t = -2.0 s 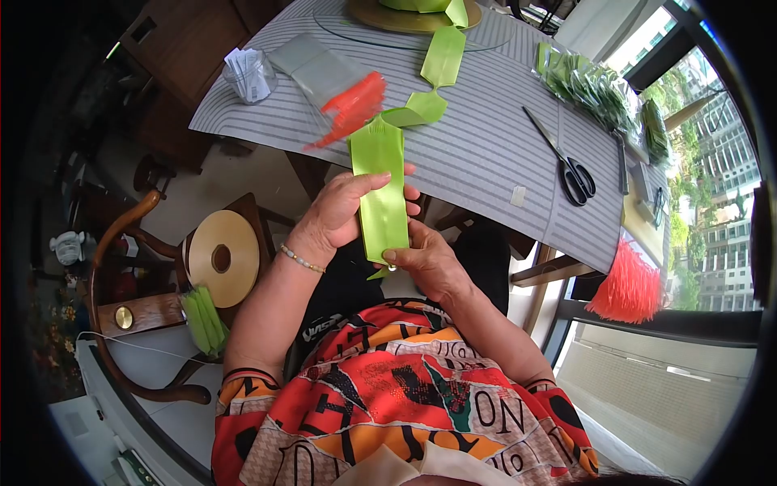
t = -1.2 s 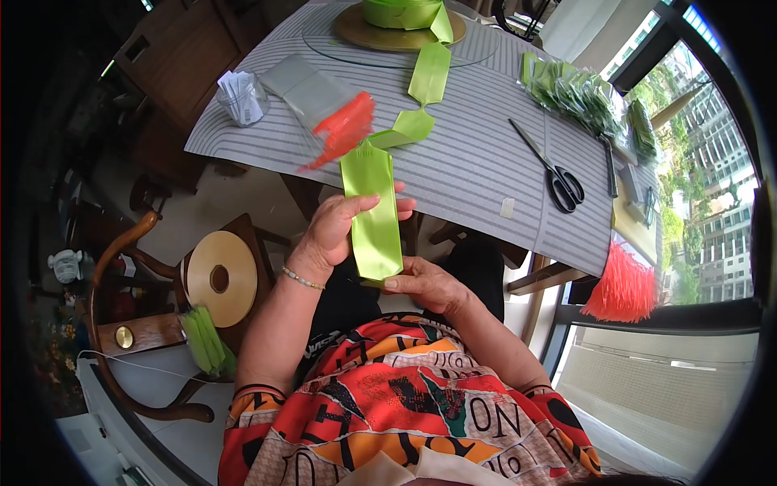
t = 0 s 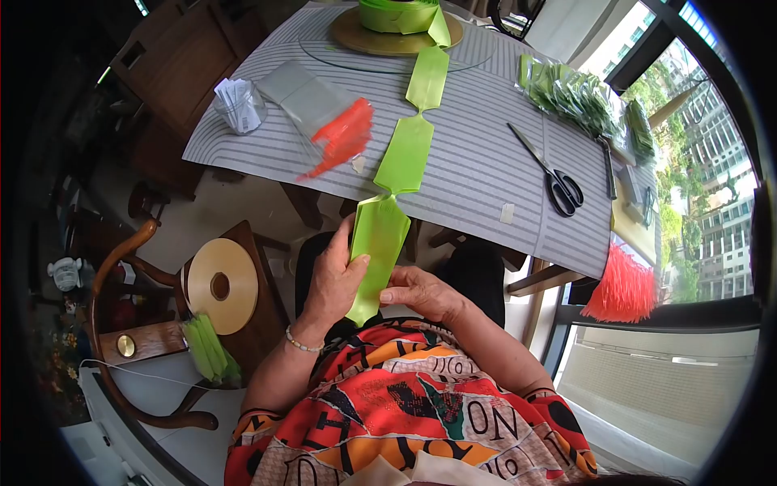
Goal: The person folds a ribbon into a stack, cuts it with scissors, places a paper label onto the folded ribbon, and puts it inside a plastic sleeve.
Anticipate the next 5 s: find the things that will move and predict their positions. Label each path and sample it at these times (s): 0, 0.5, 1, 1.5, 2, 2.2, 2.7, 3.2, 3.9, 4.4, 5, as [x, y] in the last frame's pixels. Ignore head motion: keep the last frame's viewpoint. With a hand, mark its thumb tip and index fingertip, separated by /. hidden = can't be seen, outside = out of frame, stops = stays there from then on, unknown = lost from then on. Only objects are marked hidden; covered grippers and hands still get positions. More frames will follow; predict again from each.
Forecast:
folded green ribbon stack: [375, 258] [358, 221] [374, 230] [369, 268] [347, 283] [341, 280] [334, 275] [335, 274] [330, 284] [337, 280] [384, 237]
green ribbon strip with roll: [427, 79] [428, 65] [428, 75] [430, 74] [414, 72] stops
black-handled scissors: [550, 174] [550, 174] [550, 174] [552, 172] [553, 182] [537, 205] [414, 272] [389, 265] [393, 264] [534, 166] [534, 163]
left hand: [365, 256]/[359, 214] [345, 216]/[325, 169] [366, 226]/[365, 173] [367, 263]/[377, 239] [345, 276]/[354, 260] [338, 274]/[347, 258] [328, 270]/[334, 255] [327, 269]/[328, 256] [326, 275]/[327, 259] [331, 281]/[334, 224] [380, 249]/[374, 217]
right hand: [379, 295]/[361, 283] [394, 171]/[384, 154] [451, 158]/[401, 142] [558, 194]/[567, 180] [565, 205]/[573, 201] [551, 237]/[556, 222] [420, 306]/[419, 283] [394, 289]/[398, 280] [404, 290]/[413, 283] [547, 185]/[555, 179] [378, 243]/[395, 199]

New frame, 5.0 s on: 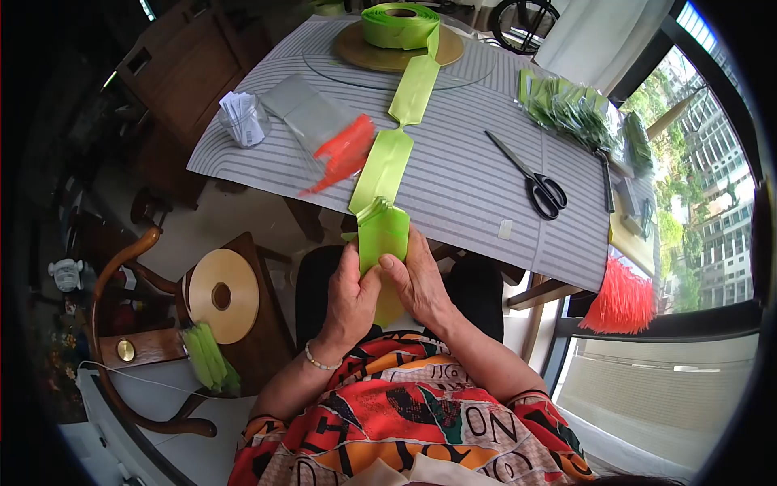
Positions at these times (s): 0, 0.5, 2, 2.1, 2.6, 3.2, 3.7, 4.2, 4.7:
folded green ribbon stack: [384, 253] [387, 255] [380, 248] [379, 251] [368, 233] [363, 233] [346, 228] [363, 234] [355, 225]
left hand: [380, 264]/[375, 233] [379, 267]/[377, 242] [370, 261]/[379, 227] [370, 258]/[394, 222] [371, 218]/[390, 202] [368, 228]/[390, 194] [344, 215]/[365, 181] [365, 222]/[386, 215] [362, 221]/[378, 213]
right hand: [378, 259]/[395, 216] [385, 261]/[391, 227] [390, 294]/[381, 280] [391, 294]/[381, 281] [394, 297]/[377, 293] [390, 297]/[377, 282] [401, 280]/[380, 260] [385, 279]/[376, 269] [388, 286]/[371, 269]

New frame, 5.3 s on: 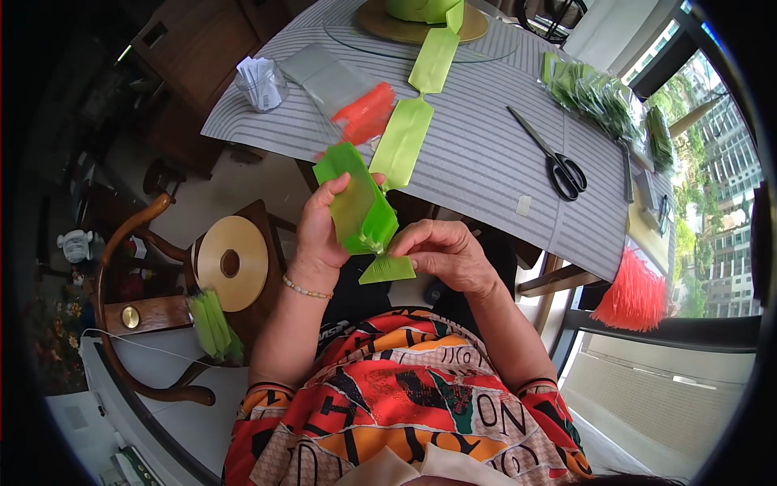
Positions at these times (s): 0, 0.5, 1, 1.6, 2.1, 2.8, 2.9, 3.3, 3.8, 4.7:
folded green ribbon stack: [356, 203] [360, 210] [372, 209] [372, 195] [381, 196] [354, 208] [353, 208] [356, 207] [353, 212] [343, 213]
left hand: [338, 174]/[370, 172] [345, 179]/[376, 180] [350, 177]/[382, 178] [369, 182]/[393, 181] [386, 187]/[406, 168] [360, 195]/[375, 177] [360, 194]/[375, 178] [366, 196]/[376, 181] [364, 206]/[378, 190] [342, 204]/[368, 184]
right hand: [406, 263]/[394, 251] [403, 254]/[401, 250] [403, 227]/[406, 212] [434, 234]/[402, 223] [413, 244]/[398, 237] [387, 282]/[406, 243] [381, 282]/[393, 252] [376, 275]/[389, 252] [371, 279]/[385, 253] [372, 264]/[364, 274]

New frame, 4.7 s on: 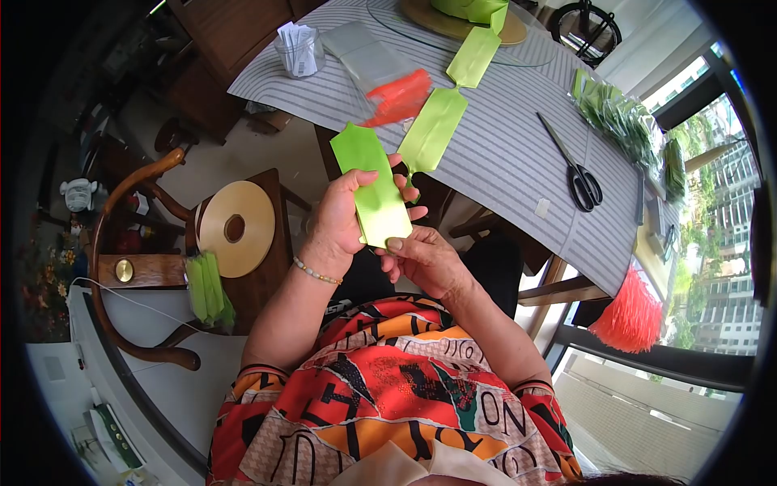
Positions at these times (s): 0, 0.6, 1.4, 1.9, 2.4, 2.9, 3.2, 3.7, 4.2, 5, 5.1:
folded green ribbon stack: [371, 185] [371, 176] [381, 174] [400, 219] [411, 249] [402, 248] [394, 256] [388, 266] [404, 256] [397, 253] [391, 249]
left hand: [372, 174]/[399, 161] [376, 166]/[389, 141] [395, 171]/[400, 150] [401, 229]/[432, 212] [413, 264]/[428, 267] [403, 260]/[425, 263] [400, 268]/[416, 280] [396, 271]/[416, 284] [399, 280]/[418, 285] [397, 256]/[419, 275] [389, 245]/[415, 270]
right hand: [393, 240]/[382, 250] [410, 236]/[415, 230] [394, 242]/[412, 226] [462, 223]/[454, 189] [444, 225]/[434, 199] [442, 233]/[442, 186] [436, 265]/[412, 206] [426, 253]/[402, 218] [446, 248]/[443, 198] [449, 240]/[449, 191] [461, 243]/[471, 182]

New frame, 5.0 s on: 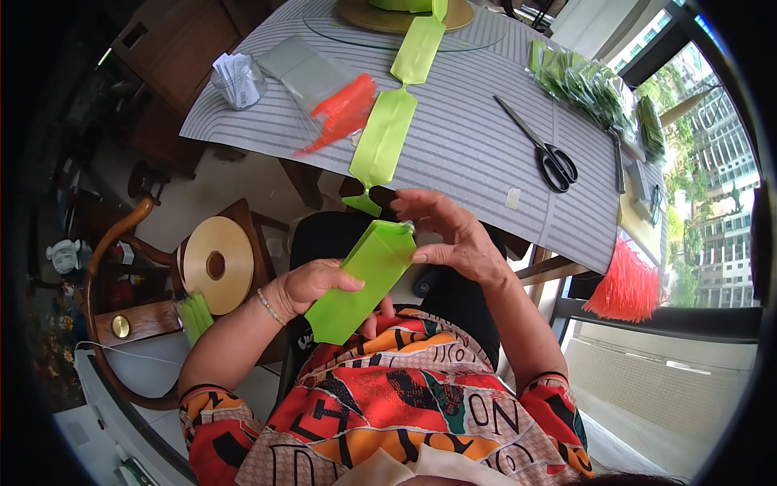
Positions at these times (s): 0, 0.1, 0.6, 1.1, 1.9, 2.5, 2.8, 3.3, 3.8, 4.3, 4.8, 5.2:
folded green ribbon stack: [361, 281] [355, 277] [339, 273] [261, 259] [267, 254] [272, 253] [269, 236] [309, 242] [332, 243] [335, 247] [341, 265] [354, 290]
white paper barcode label: hidden hidden hidden hidden hidden [232, 57] [246, 54] [323, 248] [334, 252] [338, 252] [338, 274] [352, 304]
left hand: [361, 283]/[389, 296] [351, 274]/[384, 292] [337, 272]/[372, 288] [251, 260]/[293, 252] [259, 257]/[288, 240] [266, 255]/[295, 237] [261, 235]/[293, 222] [299, 222]/[340, 224] [334, 245]/[366, 232] [337, 251]/[367, 242] [336, 270]/[376, 255] [348, 296]/[400, 295]
right hand: [411, 259]/[403, 206] [425, 259]/[423, 195] [391, 264]/[362, 241] [257, 75]/[258, 57] [242, 61]/[243, 55] [237, 43]/[238, 36] [263, 28]/[263, 29] [331, 224]/[329, 224] [349, 225]/[343, 222] [355, 226]/[346, 182] [409, 221]/[396, 176] [390, 297]/[393, 282]

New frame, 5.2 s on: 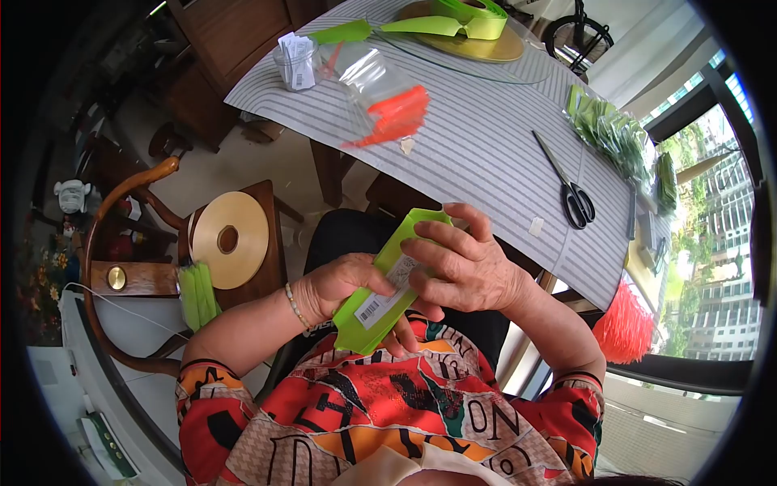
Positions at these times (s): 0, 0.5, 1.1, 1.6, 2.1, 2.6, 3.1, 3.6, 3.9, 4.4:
folded green ribbon stack: [391, 281] [382, 305] [385, 310] [387, 294] [408, 266] [427, 195] [435, 167] [472, 127] [421, 69] [411, 66]
white paper barcode label: [386, 293] [381, 306] [385, 310] [390, 294] [408, 267] [429, 198] [438, 171] hidden hidden hidden
left hand: [387, 284]/[432, 292] [403, 308]/[417, 318] [392, 321]/[414, 326] [391, 295]/[414, 279] [385, 261]/[384, 265] [392, 167]/[393, 176] [381, 140]/[393, 133] [373, 82]/[371, 74] [375, 85]/[370, 75] [386, 96]/[388, 91]
right hand: [422, 293]/[430, 278] [422, 295]/[419, 280] [434, 313]/[421, 295] [438, 307]/[418, 290] [452, 295]/[436, 272] [468, 236]/[457, 210] [472, 206]/[463, 184] [480, 162]/[484, 145] [418, 93]/[414, 97] [407, 86]/[403, 88]

